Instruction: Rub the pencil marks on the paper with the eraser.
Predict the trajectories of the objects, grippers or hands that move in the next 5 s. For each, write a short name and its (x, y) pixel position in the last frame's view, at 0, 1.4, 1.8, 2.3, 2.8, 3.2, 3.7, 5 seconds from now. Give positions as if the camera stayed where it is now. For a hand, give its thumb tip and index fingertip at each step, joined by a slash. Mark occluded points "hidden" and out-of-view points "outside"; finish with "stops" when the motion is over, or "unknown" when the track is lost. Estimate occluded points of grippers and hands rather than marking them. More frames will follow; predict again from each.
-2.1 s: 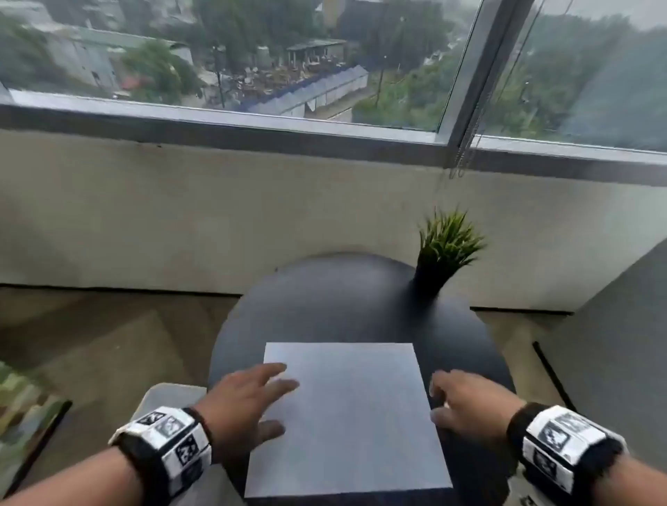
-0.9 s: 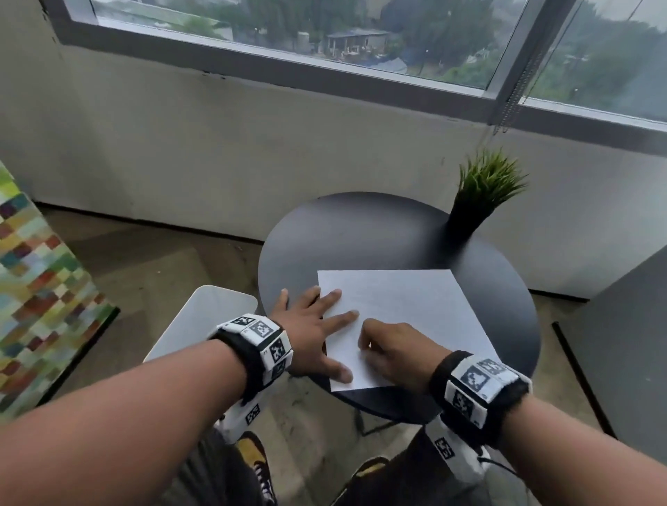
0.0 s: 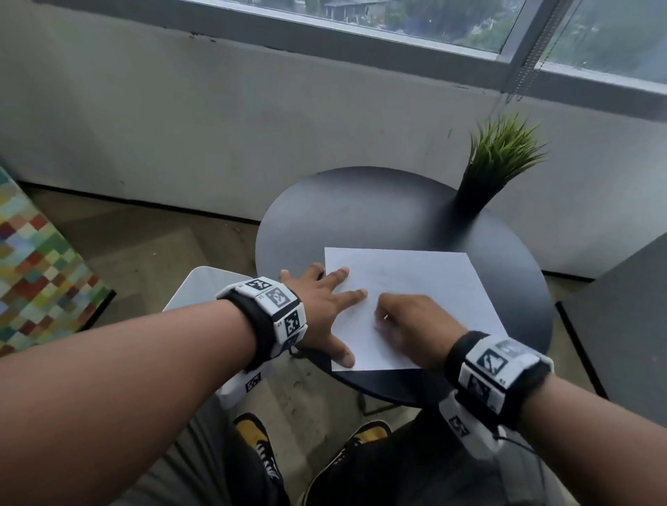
small white eraser: hidden (366, 354) (389, 329) (399, 324) (408, 319) (364, 356) (402, 309) (379, 346)
left hand: (354, 363)/(364, 290) (351, 360)/(362, 288) (353, 358)/(361, 287) (354, 358)/(361, 286) (356, 356)/(360, 288) (359, 362)/(362, 286) (356, 364)/(362, 287) (369, 355)/(375, 292)
right hand: (378, 318)/(381, 319) (364, 352)/(369, 346) (386, 326)/(389, 323) (372, 346)/(379, 344) (408, 317)/(414, 314) (363, 356)/(367, 348) (400, 307)/(406, 305) (385, 339)/(383, 336)

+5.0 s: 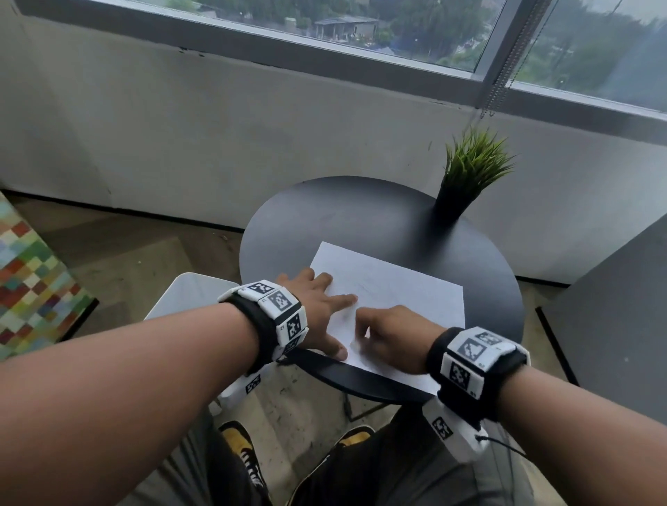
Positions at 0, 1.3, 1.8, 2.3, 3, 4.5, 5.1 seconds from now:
white sheet of paper: (377, 315) (370, 308) (369, 307) (363, 306) (359, 299) (344, 297) (343, 298)
small white eraser: (357, 345) (390, 331) (370, 355) (404, 325) (391, 311) (349, 331) hidden
left hand: (348, 354)/(355, 294) (357, 359)/(361, 296) (359, 360)/(356, 295) (361, 363)/(356, 295) (351, 361)/(351, 309) (359, 368)/(353, 291) (357, 367)/(353, 291)
right hand: (363, 338)/(361, 335) (386, 327)/(394, 323) (375, 351)/(378, 346) (406, 323)/(415, 320) (393, 306)/(398, 304) (353, 326)/(349, 324) (348, 345)/(342, 333)

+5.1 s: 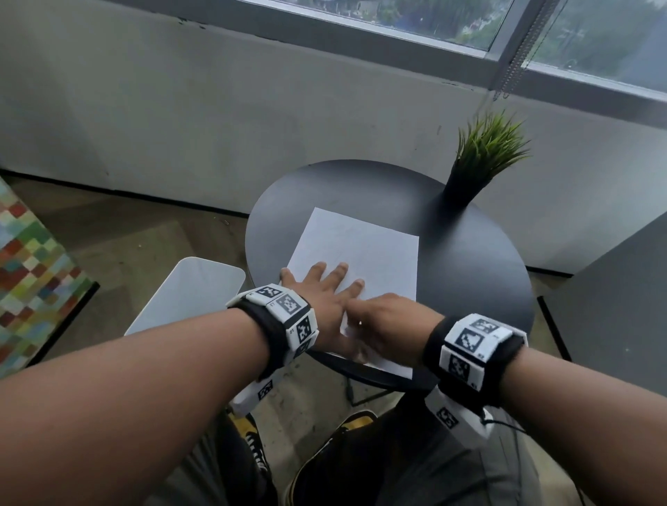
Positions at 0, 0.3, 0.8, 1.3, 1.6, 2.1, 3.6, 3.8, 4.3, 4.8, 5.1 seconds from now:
small white eraser: hidden hidden hidden (384, 297) (380, 289) (377, 306) (390, 343) (402, 331) (378, 321) (364, 337) (369, 330)
left hand: (367, 355)/(362, 278) (367, 355)/(362, 278) (370, 355)/(363, 277) (370, 354)/(362, 278) (369, 354)/(363, 277) (370, 356)/(366, 280) (372, 362)/(388, 292) (372, 363)/(389, 293) (365, 357)/(368, 289) (347, 357)/(371, 292) (346, 357)/(371, 289)
right hand: (358, 332)/(352, 320) (354, 335)/(348, 326) (372, 288)/(387, 286) (382, 299)/(383, 290) (374, 287)/(381, 286) (377, 301)/(378, 295) (398, 341)/(398, 340) (405, 330)/(409, 328) (375, 318)/(380, 312) (364, 331)/(363, 323) (352, 347)/(352, 339)

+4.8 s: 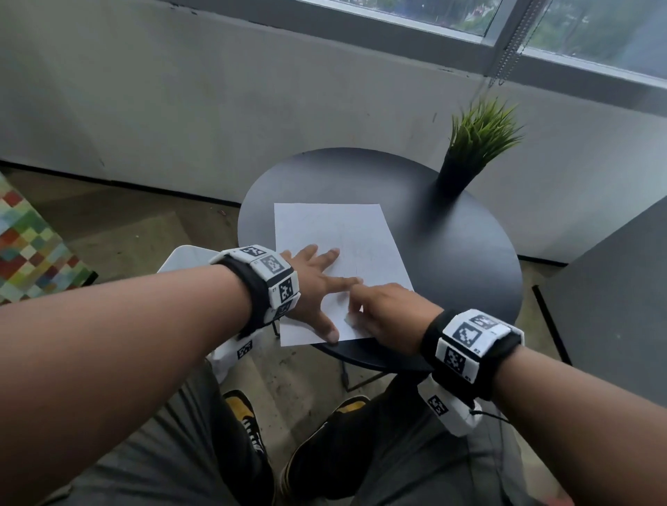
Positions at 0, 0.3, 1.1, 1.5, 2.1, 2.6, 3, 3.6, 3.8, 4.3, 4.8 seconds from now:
white sheet of paper: (340, 267) (340, 267) (340, 267) (340, 267) (340, 267) (340, 267) (349, 271) stops
small white eraser: (353, 320) (359, 313) (372, 294) (378, 298) (388, 302) (386, 307) (361, 304) hidden hidden hidden hidden
left hand: (337, 339)/(361, 277) (336, 339)/(361, 275) (337, 341)/(365, 278) (337, 341)/(367, 281) (338, 341)/(368, 280) (337, 336)/(344, 271) (343, 339)/(350, 275) (341, 343)/(352, 277) (339, 341)/(347, 272) stops
right hand: (353, 314)/(352, 306) (340, 329)/(341, 321) (373, 295)/(376, 292) (375, 304)/(379, 301) (388, 302)/(395, 298) (385, 304)/(395, 304) (361, 298)/(364, 297) (357, 299)/(358, 294) (327, 326)/(335, 318) (356, 292)/(358, 287) (340, 331)/(348, 316)

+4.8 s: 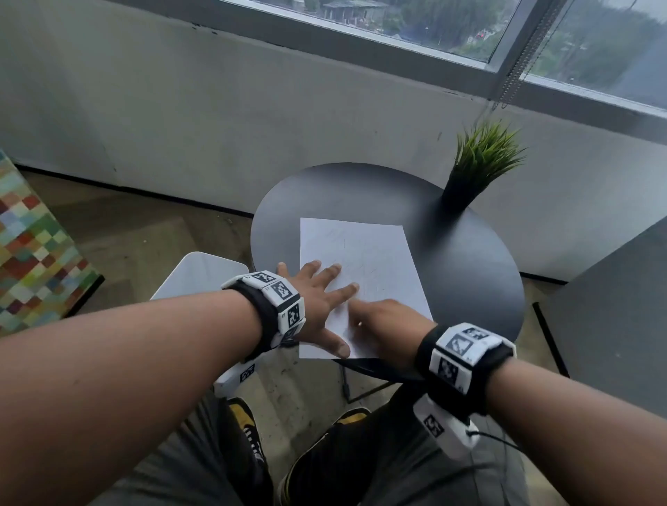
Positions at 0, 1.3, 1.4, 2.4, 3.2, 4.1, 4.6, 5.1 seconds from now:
white sheet of paper: (361, 285) (371, 279) (372, 280) (372, 280) (377, 280) (356, 304) stops
small white eraser: hidden (349, 302) (350, 303) (363, 306) hidden (382, 322) hidden hidden
left hand: (349, 352)/(356, 282) (345, 344)/(339, 270) (341, 340)/(337, 269) (346, 346)/(345, 276) (347, 349)/(352, 282) (343, 347)/(352, 274) stops
right hand: (349, 340)/(356, 325) (349, 298)/(353, 295) (322, 320)/(319, 305) (360, 301)/(364, 297) (346, 335)/(352, 325) (381, 320)/(383, 316) (345, 314)/(342, 309) (357, 293)/(358, 290)

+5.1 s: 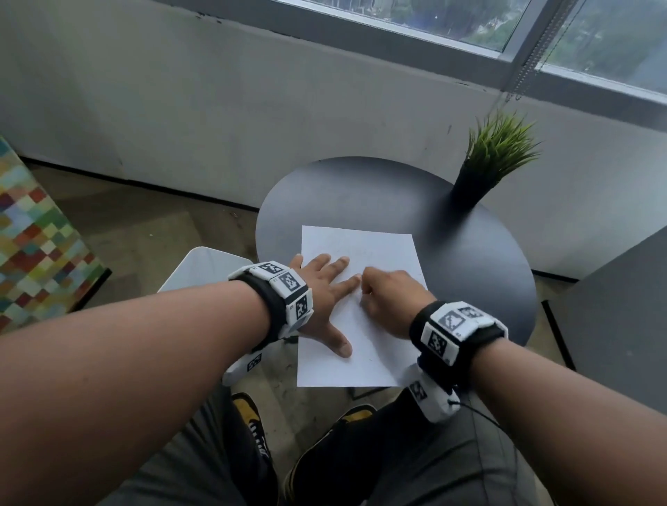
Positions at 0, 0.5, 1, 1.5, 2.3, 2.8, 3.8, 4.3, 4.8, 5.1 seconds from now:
small white eraser: hidden hidden hidden hidden (381, 303) hidden hidden (373, 328) (384, 306) (397, 303)
left hand: (351, 352)/(361, 271) (352, 351)/(362, 272) (351, 353)/(361, 273) (351, 353)/(364, 274) (363, 352)/(370, 277) (357, 356)/(374, 278) (359, 358)/(379, 282) (359, 358)/(382, 284) (359, 359)/(380, 287) (372, 359)/(380, 287)
right hand: (365, 292)/(365, 289) (362, 302)/(361, 299) (355, 310)/(352, 304) (367, 307)/(366, 303) (380, 299)/(386, 294) (361, 329)/(362, 327) (360, 339)/(360, 336) (409, 303)/(410, 304) (378, 314)/(377, 304) (394, 307)/(400, 298)

